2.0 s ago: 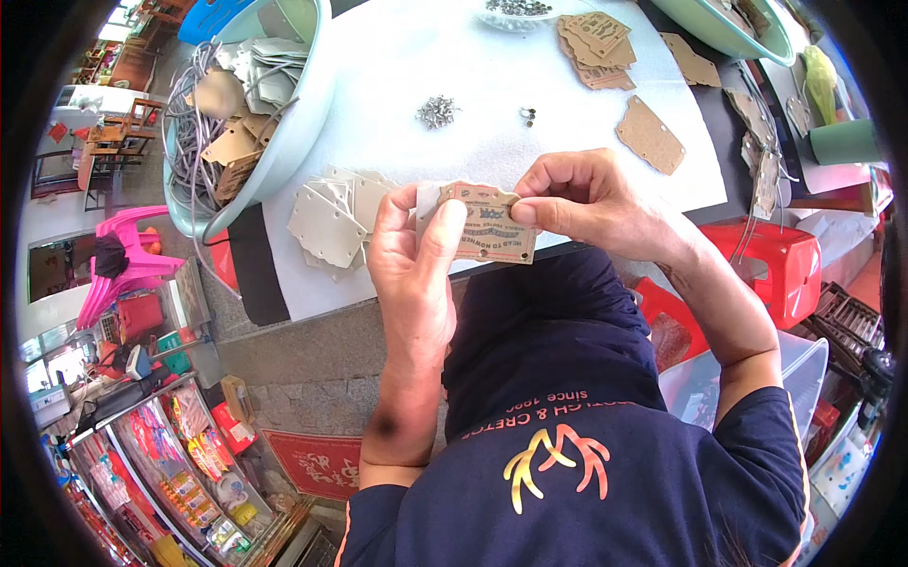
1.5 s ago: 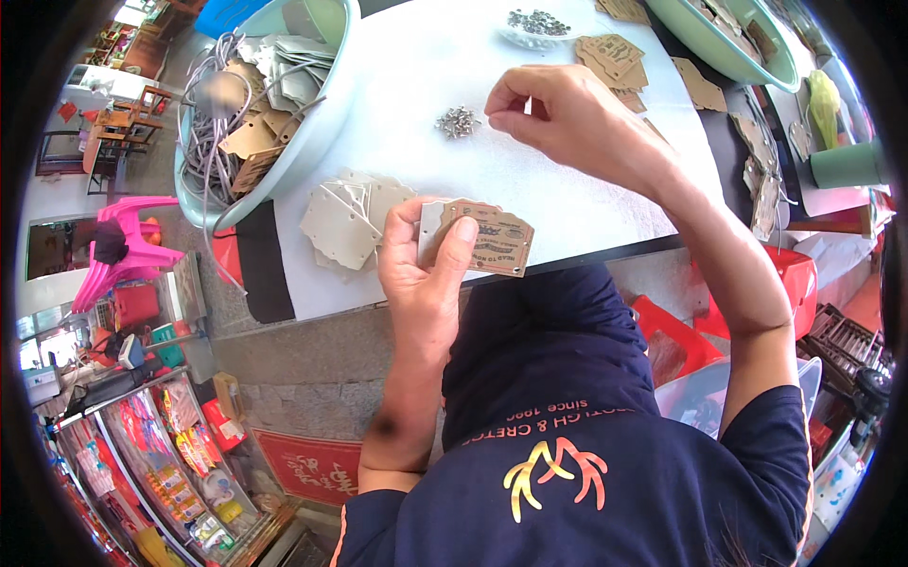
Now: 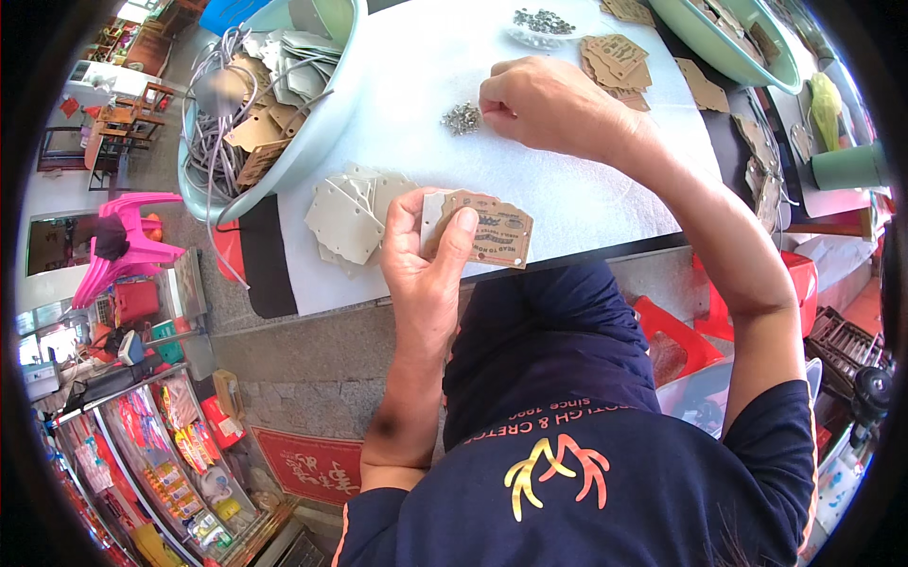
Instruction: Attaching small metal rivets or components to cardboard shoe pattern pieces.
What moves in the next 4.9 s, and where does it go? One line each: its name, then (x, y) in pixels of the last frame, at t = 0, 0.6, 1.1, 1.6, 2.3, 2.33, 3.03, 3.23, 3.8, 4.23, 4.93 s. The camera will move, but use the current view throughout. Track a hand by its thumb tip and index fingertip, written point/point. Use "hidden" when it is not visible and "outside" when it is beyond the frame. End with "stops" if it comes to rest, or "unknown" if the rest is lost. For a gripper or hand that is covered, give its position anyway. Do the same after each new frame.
right hand: (496, 111)/(508, 107) (502, 187)/(511, 192) (510, 214)/(511, 224) (521, 217)/(515, 223) (523, 228)/(515, 217) (524, 227)/(516, 217) (523, 218)/(512, 210) (520, 216)/(509, 209) (500, 207)/(493, 204) (499, 202)/(484, 199) (510, 198)/(492, 183)

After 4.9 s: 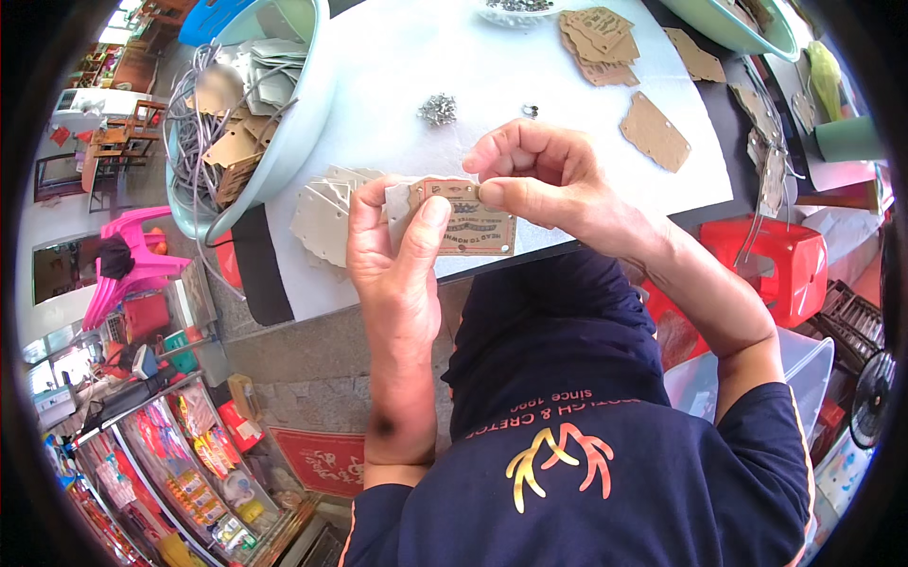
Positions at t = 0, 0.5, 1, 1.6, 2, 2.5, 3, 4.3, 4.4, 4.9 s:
printed brown cardboard tag with white backing: (451, 218) (448, 236) (455, 243) (454, 239) (454, 239) (454, 238) (441, 233) stops
left hand: (431, 211)/(400, 177) (445, 228)/(411, 203) (459, 234)/(430, 213) (460, 227)/(434, 208) (461, 228)/(433, 208) (460, 226)/(435, 207) (442, 220)/(411, 197) (431, 221)/(401, 197) stops
right hand: (488, 190)/(470, 176) (487, 150)/(488, 143) (458, 99)/(463, 88) (426, 103)/(433, 99) (416, 100)/(424, 94) (427, 102)/(433, 95) (485, 135)/(486, 126) (498, 151)/(508, 142) (504, 146)/(507, 138) (494, 166)/(505, 156)

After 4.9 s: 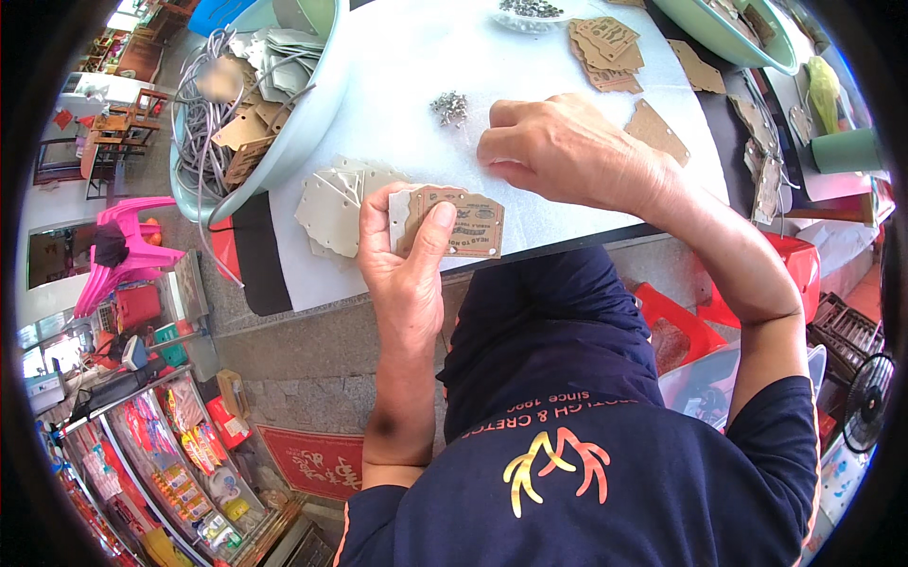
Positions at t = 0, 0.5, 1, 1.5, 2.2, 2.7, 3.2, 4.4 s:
printed brown cardboard tag with white backing: (448, 223) (447, 221) (442, 218) (433, 210) (423, 207) (425, 211) (426, 205) (437, 194)
right hand: (503, 164)/(514, 154) (506, 160)/(514, 153) (513, 164)/(513, 160) (499, 197)/(492, 212) (496, 216)/(489, 201) (489, 216)/(488, 206) (491, 208)/(490, 208) (499, 187)/(497, 203)

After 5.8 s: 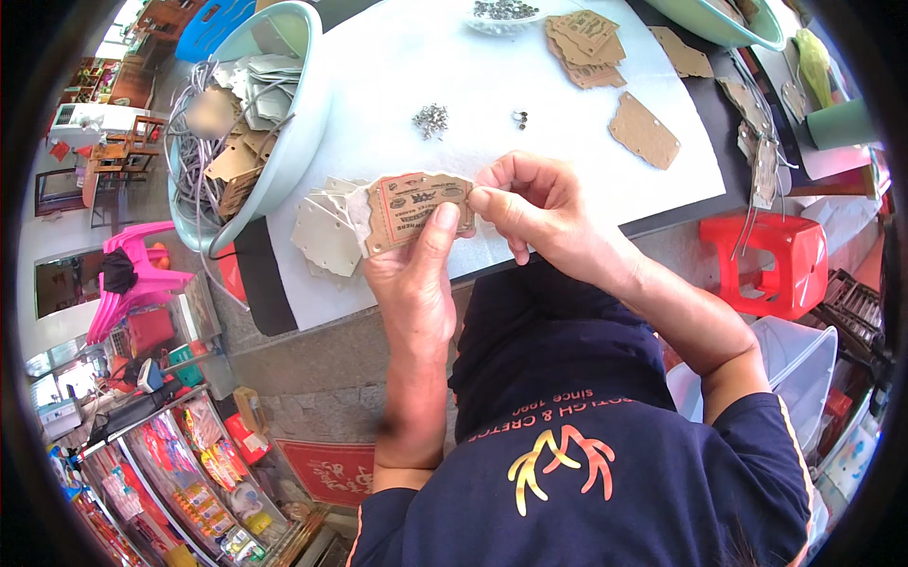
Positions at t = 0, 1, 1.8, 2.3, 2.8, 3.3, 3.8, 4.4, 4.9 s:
printed brown cardboard tag with white backing: (413, 210) (435, 213) (428, 210) (430, 209) (432, 213) (436, 215) (435, 215) (441, 214) (442, 218)
round silver rivet cap: hidden (519, 118) hidden hidden (487, 208) (490, 206) (492, 204) hidden hidden
left hand: (443, 209)/(428, 181) (455, 213)/(449, 185) (447, 212)/(445, 186) (452, 209)/(442, 181) (459, 214)/(451, 190) (464, 213)/(455, 188) (462, 214)/(449, 187) (469, 214)/(462, 189) (444, 218)/(439, 186)
right hand: (478, 196)/(478, 205) (536, 104)/(543, 98) (507, 156)/(515, 142) (533, 173)/(536, 162) (502, 214)/(508, 203) (502, 214)/(511, 204) (502, 212)/(500, 192) (502, 214)/(508, 205) (504, 217)/(502, 214)

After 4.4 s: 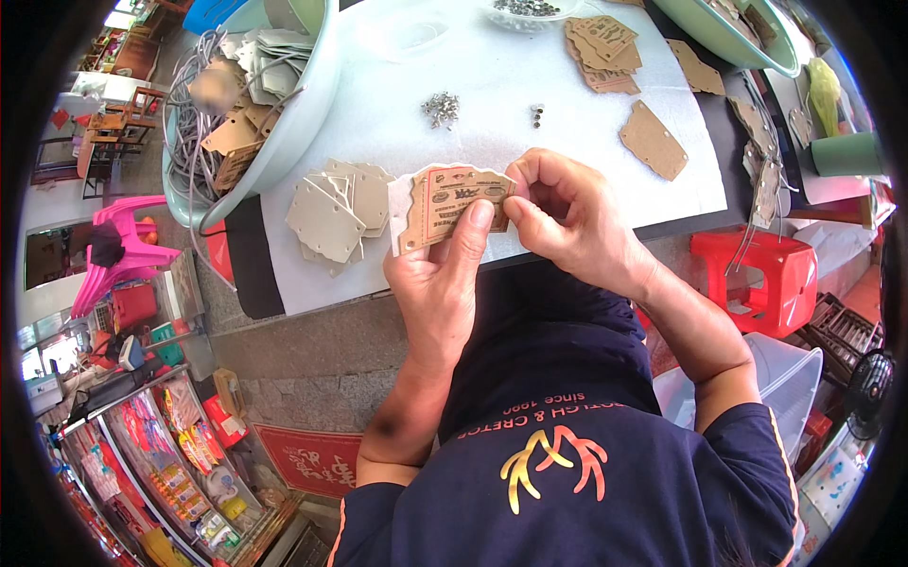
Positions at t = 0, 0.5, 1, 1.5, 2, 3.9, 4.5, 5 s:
round silver rivet cap: (536, 125) (536, 125) (536, 125) hidden hidden (485, 181) hidden hidden
left hand: (477, 205)/(471, 180) (450, 208)/(447, 175) (444, 208)/(438, 175) (443, 202)/(437, 168) (442, 197)/(434, 167) (466, 199)/(446, 165) (473, 205)/(462, 182) (467, 201)/(451, 174)
right hand: (509, 209)/(515, 200) (511, 213)/(508, 209) (564, 98)/(566, 92) (541, 122)/(545, 111) (558, 163)/(563, 151) (500, 191)/(503, 178) (507, 197)/(508, 188) (500, 195)/(505, 189)

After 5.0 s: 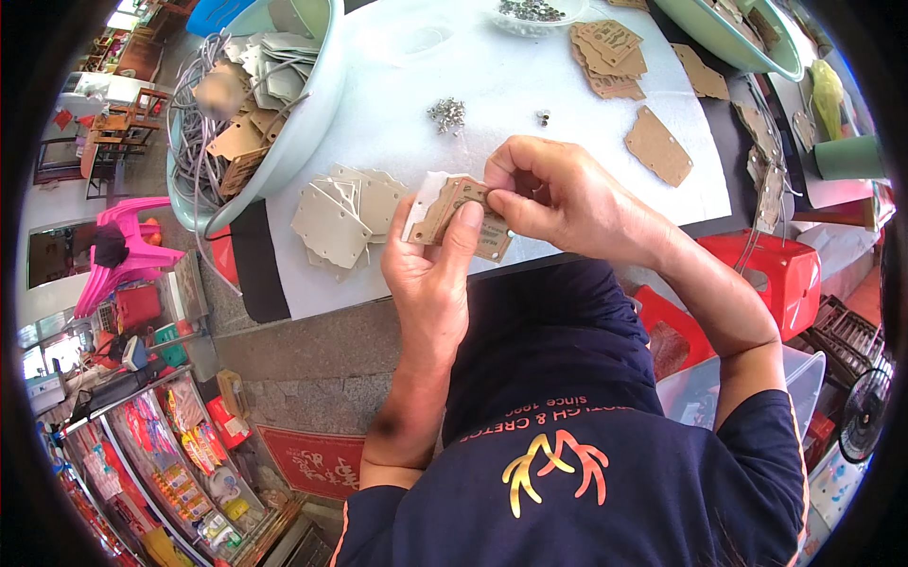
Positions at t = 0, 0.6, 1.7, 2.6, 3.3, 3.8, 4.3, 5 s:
printed brown cardboard tag with white backing: (457, 215) (496, 226) (498, 228) (498, 228) (489, 226) (491, 223) (493, 223) (496, 233)
round silver rivet cap: (511, 234) (542, 238) (542, 242) (543, 243) hidden hidden hidden hidden
round silver rivet cap: (545, 122) (545, 122) (545, 122) (528, 149) (485, 192) (487, 192) (488, 191) hidden
left hand: (472, 209)/(456, 183) (458, 208)/(463, 188) (462, 211)/(466, 192) (461, 207)/(466, 189) (474, 205)/(473, 188) (481, 206)/(474, 186) (483, 208)/(476, 187) (490, 217)/(479, 200)
right hand: (505, 204)/(510, 197) (531, 202)/(524, 193) (558, 108)/(562, 103) (541, 139)/(536, 166) (508, 202)/(521, 191) (510, 199)/(520, 188) (510, 201)/(517, 188) (515, 215)/(523, 196)

